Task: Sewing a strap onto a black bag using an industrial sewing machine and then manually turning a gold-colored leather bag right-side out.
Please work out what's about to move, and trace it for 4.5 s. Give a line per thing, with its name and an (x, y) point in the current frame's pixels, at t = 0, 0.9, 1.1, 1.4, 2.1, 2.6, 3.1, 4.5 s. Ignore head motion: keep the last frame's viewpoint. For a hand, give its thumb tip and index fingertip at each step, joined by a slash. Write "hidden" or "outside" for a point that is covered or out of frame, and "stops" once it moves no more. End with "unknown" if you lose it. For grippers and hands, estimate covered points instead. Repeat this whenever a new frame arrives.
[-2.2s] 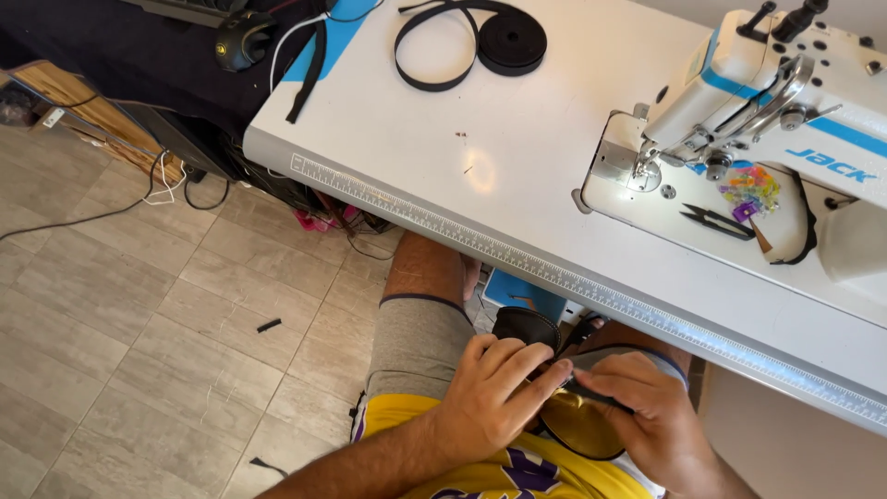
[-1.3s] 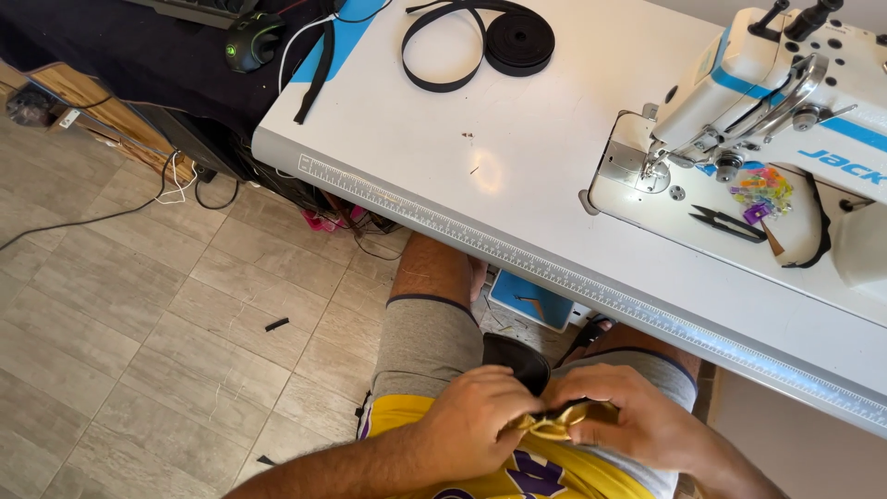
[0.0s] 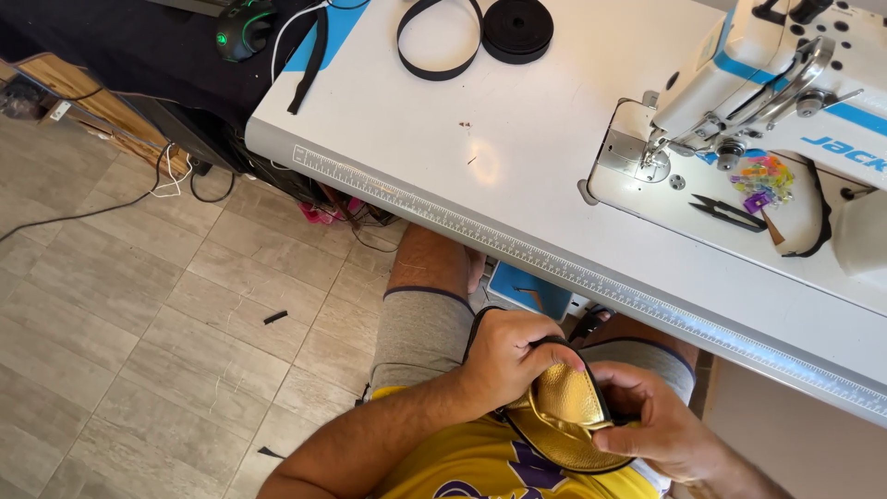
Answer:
gold leather zipper pouch: (561, 402) (549, 413) (549, 419) (539, 442) (552, 396) (530, 407) (513, 436) (529, 354)
left hand: (585, 361)/(569, 360) (585, 390)/(551, 372) (576, 389)/(532, 378) (572, 432)/(529, 404) (559, 423)/(563, 353) (485, 369)/(530, 363) (489, 353)/(499, 382) (527, 336)/(528, 322)
right hand: (593, 440)/(566, 385) (563, 471)/(537, 425) (573, 476)/(550, 446) outside/(563, 496) (580, 412)/(576, 368) (552, 428)/(539, 393) (533, 481)/(527, 475) (557, 328)/(588, 282)

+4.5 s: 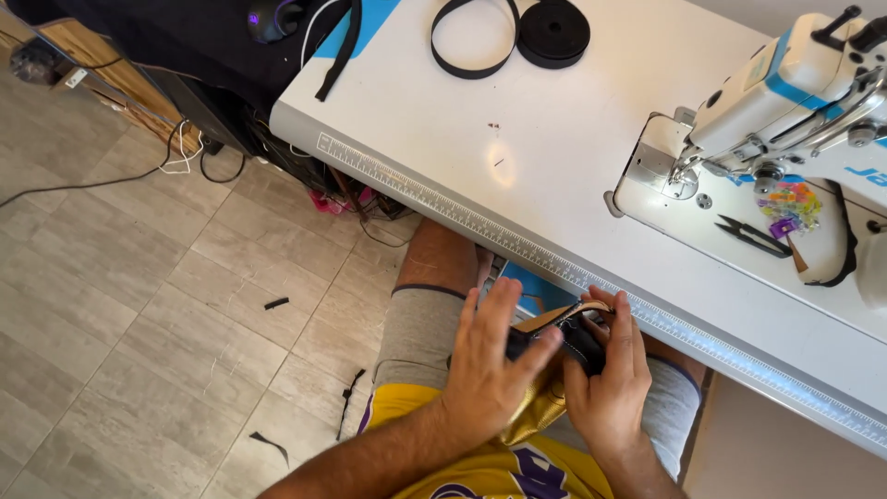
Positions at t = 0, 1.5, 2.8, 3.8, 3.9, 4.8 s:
gold leather zipper pouch: (552, 363) (529, 411) (556, 414) (564, 373) (572, 360) (538, 350)
left hand: (549, 345)/(559, 332) (539, 373)/(549, 366) (535, 400)/(537, 392) (567, 398)/(586, 368) (572, 392)/(591, 367) (527, 354)/(536, 344)
right hand: (579, 339)/(619, 295) (545, 409)/(539, 392) (568, 439)/(559, 422) (573, 374)/(583, 356) (583, 362)/(586, 350) (539, 331)/(542, 308)

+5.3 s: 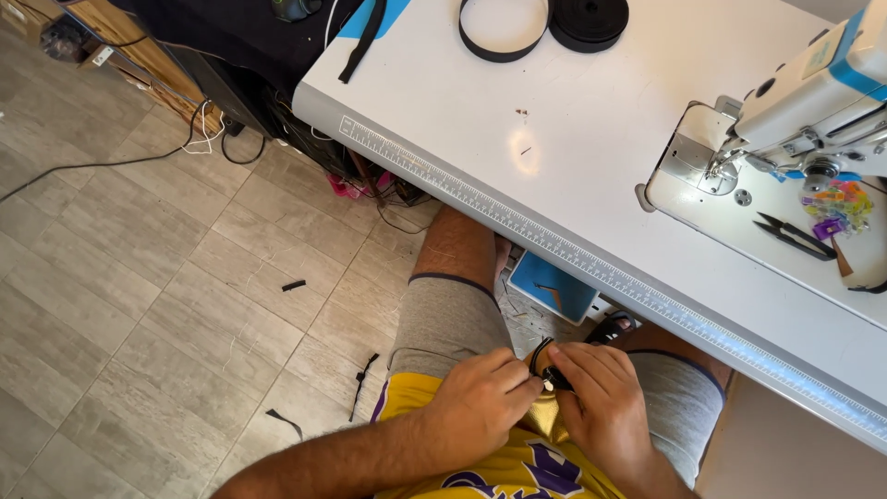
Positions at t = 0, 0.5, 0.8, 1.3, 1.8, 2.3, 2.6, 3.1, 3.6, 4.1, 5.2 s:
gold leather zipper pouch: (549, 383) (555, 455) (567, 429) (569, 426) (562, 430) (571, 427) (597, 378) (576, 407) (548, 413) (546, 404) (535, 395)
left hand: (526, 390)/(539, 381) (540, 478)/(557, 466) (551, 420)/(561, 404) (574, 404)/(563, 407) (597, 388)/(556, 391) (613, 374)/(592, 373) (609, 422)/(606, 327) (581, 395)/(560, 356) (538, 379)/(521, 379) (559, 354)/(536, 360) (553, 355)/(525, 344)
right hand: (572, 381)/(550, 354) (565, 460)/(550, 458) (593, 436)/(571, 401) (608, 437)/(584, 397) (565, 460)/(554, 458) (567, 443)/(560, 439) (615, 382)/(609, 364) (589, 391)/(581, 374) (581, 424)/(563, 399) (578, 423)/(568, 393) (597, 399)/(566, 391)

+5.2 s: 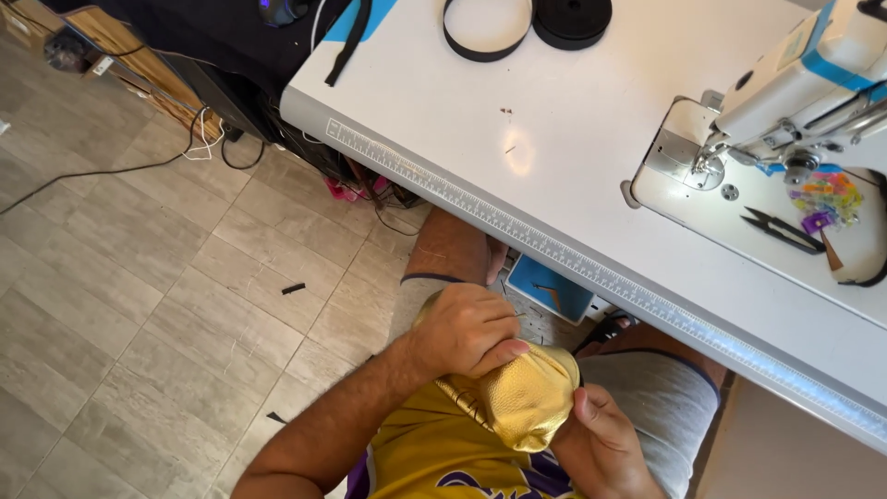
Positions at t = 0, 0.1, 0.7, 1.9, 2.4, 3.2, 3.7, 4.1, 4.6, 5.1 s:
gold leather zipper pouch: (516, 388) (514, 390) (516, 430) (517, 387) (534, 372) (528, 409) (519, 384) (519, 382) (524, 375) (529, 395)
left hand: (528, 347)/(505, 338) (526, 345)/(508, 337) (517, 352)/(516, 360) (517, 312)/(507, 332) (527, 306)/(520, 323) (525, 331)/(518, 361) (520, 325)/(504, 349) (529, 338)/(517, 346) (506, 307)/(516, 330) (528, 313)/(524, 342)
right hand: (580, 392)/(550, 384) (579, 393)/(543, 381) (565, 447)/(503, 378) (555, 418)/(532, 381) (588, 419)/(556, 364) (569, 446)/(544, 412) (586, 410)/(548, 377) (567, 409)/(538, 352) (541, 403)/(521, 370) (553, 415)/(526, 368)

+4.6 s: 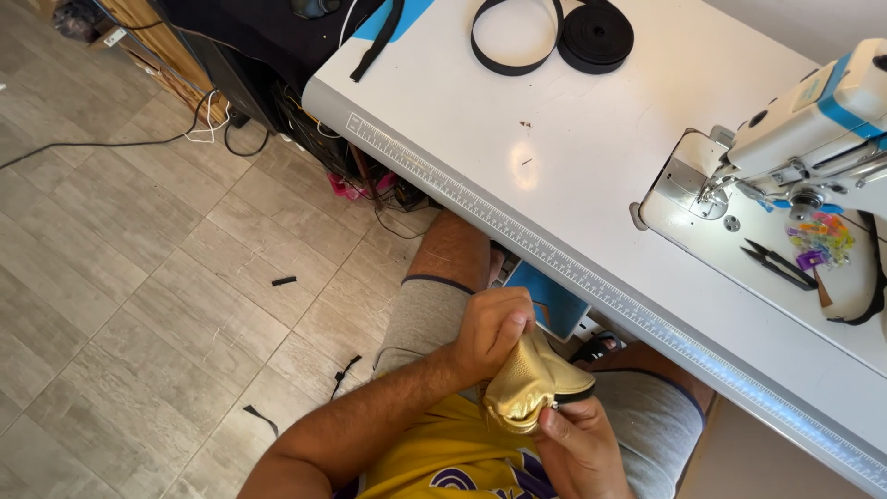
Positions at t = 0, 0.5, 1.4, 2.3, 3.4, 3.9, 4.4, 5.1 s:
gold leather zipper pouch: (529, 380) (532, 400) (537, 388) (546, 387) (558, 358) (542, 372) (551, 349) (547, 339)
left hand: (521, 310)/(525, 335) (538, 319)/(529, 348) (535, 310)/(521, 338) (542, 304)/(533, 334) (532, 326)/(519, 340) (536, 308)/(520, 336) (535, 309)/(520, 325) (509, 283)/(491, 322)
right hand: (543, 410)/(524, 376) (555, 422)/(529, 374) (573, 404)/(532, 359) (559, 467)/(544, 381) (573, 381)/(572, 384) (546, 433)/(545, 394) (580, 389)/(575, 357) (525, 413)/(549, 364)

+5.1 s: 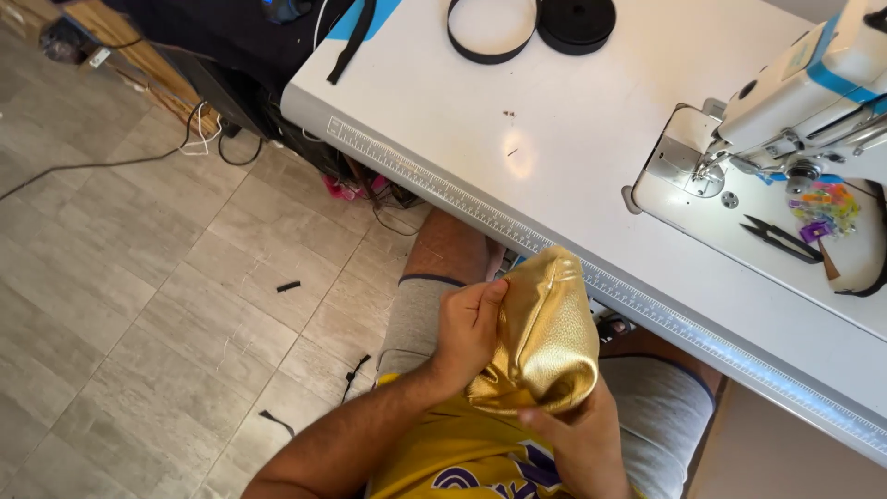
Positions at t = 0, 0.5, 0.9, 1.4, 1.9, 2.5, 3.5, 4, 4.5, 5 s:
gold leather zipper pouch: (541, 335) (541, 344) (551, 341) (560, 354) (549, 334) (552, 343) (550, 362) (561, 373) (566, 366) (574, 367)
left hand: (499, 282)/(484, 322) (501, 276)/(488, 317) (493, 297)/(488, 334) (510, 286)/(488, 325) (510, 275)/(498, 313) (519, 273)/(502, 315) (551, 298)/(522, 331) (547, 317)/(519, 341) (564, 374)/(578, 326) (537, 409)/(564, 347)
right hand: (523, 412)/(546, 360) (546, 410)/(555, 375) (550, 394)/(564, 365) (535, 430)/(543, 361) (551, 401)/(551, 321) (551, 393)/(566, 327) (583, 387)/(550, 332) (649, 376)/(576, 328) (601, 370)/(566, 338) (516, 414)/(520, 395)

